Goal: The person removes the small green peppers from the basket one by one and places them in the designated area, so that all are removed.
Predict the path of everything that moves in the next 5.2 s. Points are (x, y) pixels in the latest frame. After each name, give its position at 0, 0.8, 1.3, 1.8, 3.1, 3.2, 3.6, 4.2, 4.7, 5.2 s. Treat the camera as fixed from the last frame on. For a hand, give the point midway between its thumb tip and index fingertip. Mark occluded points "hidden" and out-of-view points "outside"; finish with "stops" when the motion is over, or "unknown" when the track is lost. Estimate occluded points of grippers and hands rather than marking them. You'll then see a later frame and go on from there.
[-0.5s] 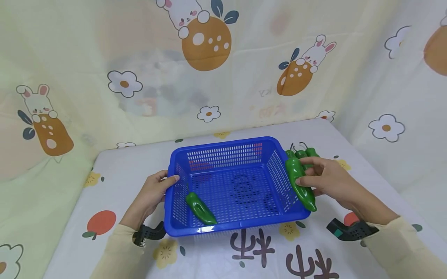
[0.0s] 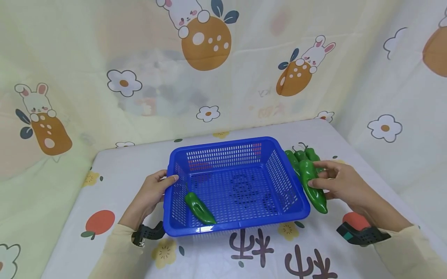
small green pepper: (313, 187) (313, 202) (313, 207) (313, 209) hidden hidden (309, 205) stops
right hand: (314, 173) (315, 188) (314, 193) (314, 195) (261, 163) (247, 164) (210, 178) (201, 192) (200, 201) (200, 201)

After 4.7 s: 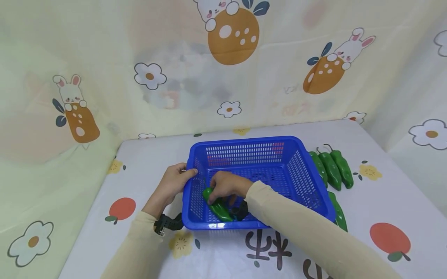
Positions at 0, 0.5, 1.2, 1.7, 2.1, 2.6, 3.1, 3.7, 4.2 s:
small green pepper: (218, 206) (218, 206) (223, 202) (236, 193) (251, 189) (269, 187) (290, 188) (312, 191) (330, 195)
right hand: (218, 198) (218, 198) (221, 193) (233, 183) (248, 177) (265, 173) (286, 172) (308, 174) (325, 176)

